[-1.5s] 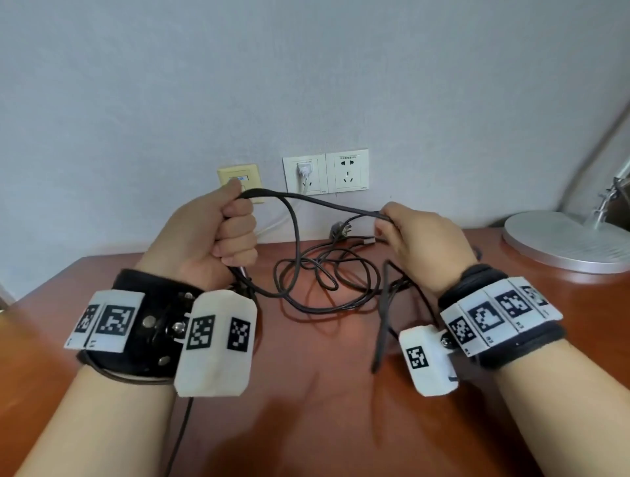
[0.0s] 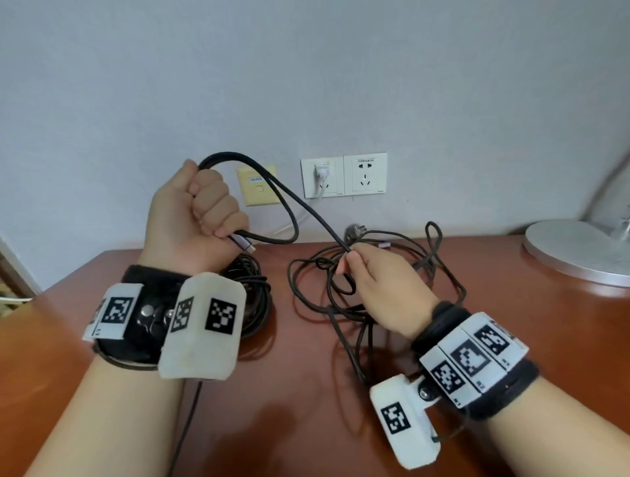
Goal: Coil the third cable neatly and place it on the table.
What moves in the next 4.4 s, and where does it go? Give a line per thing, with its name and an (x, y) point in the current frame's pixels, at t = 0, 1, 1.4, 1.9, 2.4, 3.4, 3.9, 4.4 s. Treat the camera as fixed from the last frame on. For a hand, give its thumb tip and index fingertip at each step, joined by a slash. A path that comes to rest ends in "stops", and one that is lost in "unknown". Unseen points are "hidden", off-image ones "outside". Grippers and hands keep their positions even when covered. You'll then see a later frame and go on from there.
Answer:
long black cable: (300, 207) (310, 250) (313, 236) (306, 276) (327, 245) (345, 200) (410, 200) (327, 205)
left hand: (200, 158)/(196, 194) (267, 157)/(264, 211) (173, 137)/(201, 177) (233, 155)/(253, 200) (241, 158)/(253, 207) (240, 161)/(235, 184) (265, 178)/(261, 202) (312, 216)/(315, 236)
right hand: (349, 249)/(340, 273) (339, 262)/(322, 224) (467, 256)/(454, 245) (334, 285)/(308, 281) (385, 239)/(389, 256) (458, 253)/(458, 263) (489, 163)/(470, 136) (396, 204)/(385, 167)

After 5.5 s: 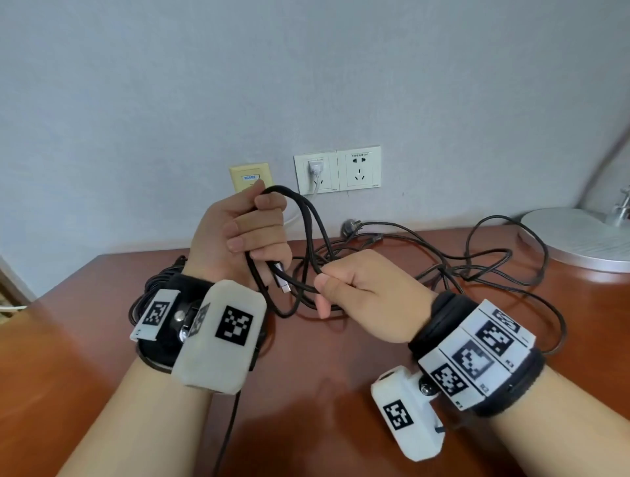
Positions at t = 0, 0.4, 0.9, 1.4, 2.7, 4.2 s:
long black cable: (307, 241) (316, 222) (317, 225) (325, 221) (290, 236) (338, 201)
left hand: (278, 190)/(281, 204) (277, 170)/(287, 186) (272, 164)/(270, 207) (253, 164)/(229, 212) (283, 172)/(310, 199) (285, 172)/(281, 210)
right hand: (314, 274)/(320, 311) (268, 290)/(315, 269) (313, 268)/(322, 289) (356, 209)/(352, 225) (334, 253)/(351, 263) (341, 215)/(346, 236)

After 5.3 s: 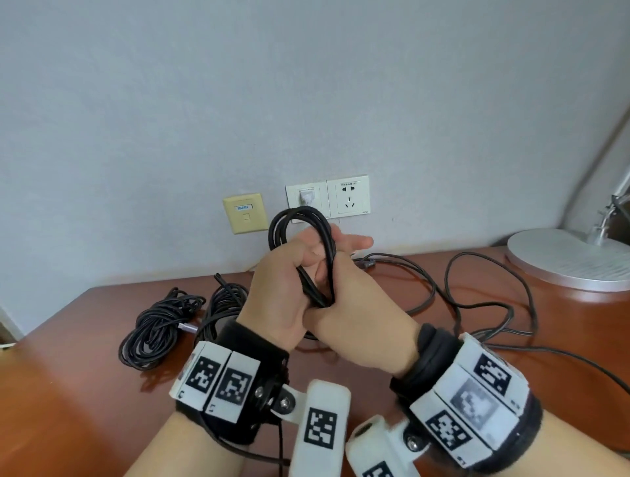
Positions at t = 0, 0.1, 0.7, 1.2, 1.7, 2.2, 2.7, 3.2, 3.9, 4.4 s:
long black cable: (310, 251) (308, 243) (249, 245) (242, 231) (312, 299) (271, 272) (280, 266) (251, 260) (272, 239) (329, 317)
left hand: (322, 266)/(343, 239) (310, 268)/(325, 231) (248, 255)/(243, 191) (257, 260)/(272, 217) (355, 275)/(355, 283) (276, 234)/(289, 229) (288, 272)/(299, 228) (248, 254)/(248, 216) (295, 263)/(307, 237) (368, 321)/(376, 292)
right hand: (308, 304)/(308, 267) (302, 307)/(312, 259) (351, 263)/(358, 284) (325, 297)/(316, 306) (322, 252)/(339, 265) (358, 245)/(356, 252) (326, 272)/(334, 289) (313, 296)/(328, 311) (314, 312)/(318, 327) (310, 282)/(342, 270)

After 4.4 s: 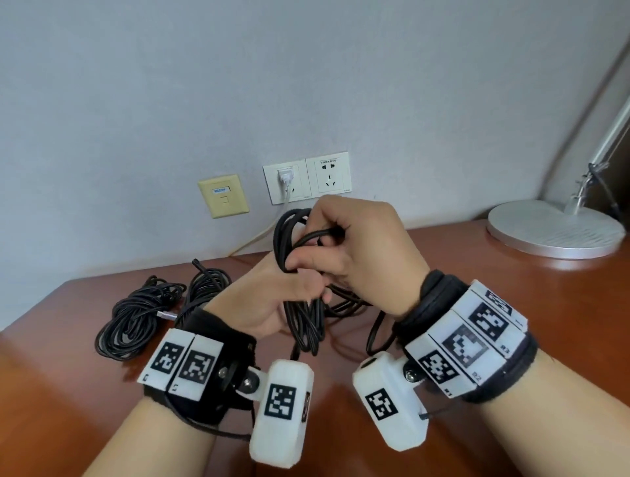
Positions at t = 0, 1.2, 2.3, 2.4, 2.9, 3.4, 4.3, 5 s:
long black cable: (300, 295) (266, 262) (225, 249) (222, 249) (208, 249) (232, 245) (264, 258) (281, 270)
left hand: (339, 297)/(348, 268) (260, 247)/(285, 210) (206, 229)/(217, 183) (201, 228)/(212, 182) (194, 232)/(197, 192) (251, 260)/(268, 217) (278, 271)/(292, 237) (292, 284)/(308, 263)
right hand: (281, 261)/(315, 247) (318, 234)/(309, 179) (287, 313)/(310, 308) (308, 316)/(320, 301) (333, 219)/(322, 233) (297, 300)/(314, 309) (267, 303)/(295, 302) (300, 237)/(314, 220)

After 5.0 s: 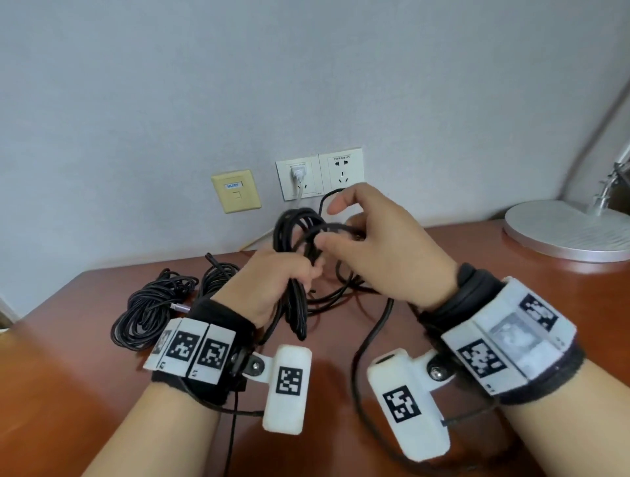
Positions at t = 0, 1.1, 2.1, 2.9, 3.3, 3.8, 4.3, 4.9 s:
long black cable: (295, 266) (249, 238) (308, 268) (314, 274) (282, 258) (306, 267) (249, 242) (201, 212)
left hand: (306, 280)/(322, 259) (245, 232)/(242, 198) (328, 257)/(351, 249) (332, 310)/(326, 290) (285, 257)/(314, 222) (306, 294)/(308, 262) (249, 234)/(244, 211) (212, 221)/(190, 202)
right hand: (315, 233)/(329, 217) (315, 254)/(340, 291) (284, 283)/(333, 271) (336, 204)/(344, 238) (334, 212)/(333, 239) (340, 199)/(328, 212) (310, 250)/(285, 201) (331, 260)/(344, 280)

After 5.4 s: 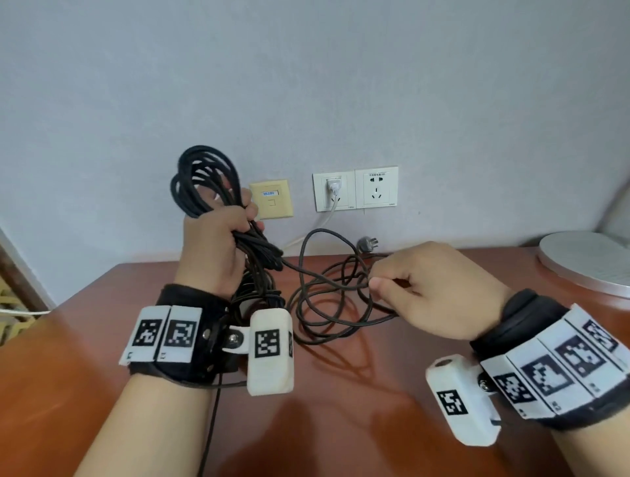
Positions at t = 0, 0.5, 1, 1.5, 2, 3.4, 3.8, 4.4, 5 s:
long black cable: (231, 211) (340, 262) (348, 271) (313, 249) (370, 274) (223, 219) (282, 226) (290, 239) (281, 220)
left hand: (252, 229)/(255, 203) (370, 234)/(360, 267) (405, 302)/(391, 281) (333, 247)/(312, 213) (390, 301)/(383, 282) (237, 209)/(229, 213) (315, 247)/(304, 236) (308, 243)/(295, 236) (305, 233)/(295, 194)
right hand: (373, 276)/(396, 294) (346, 273)/(352, 293) (356, 258)/(367, 275) (402, 237)/(397, 259) (413, 200)/(405, 226) (403, 231)/(400, 251) (372, 261)/(370, 282) (380, 250)/(382, 281) (349, 278)/(355, 271)

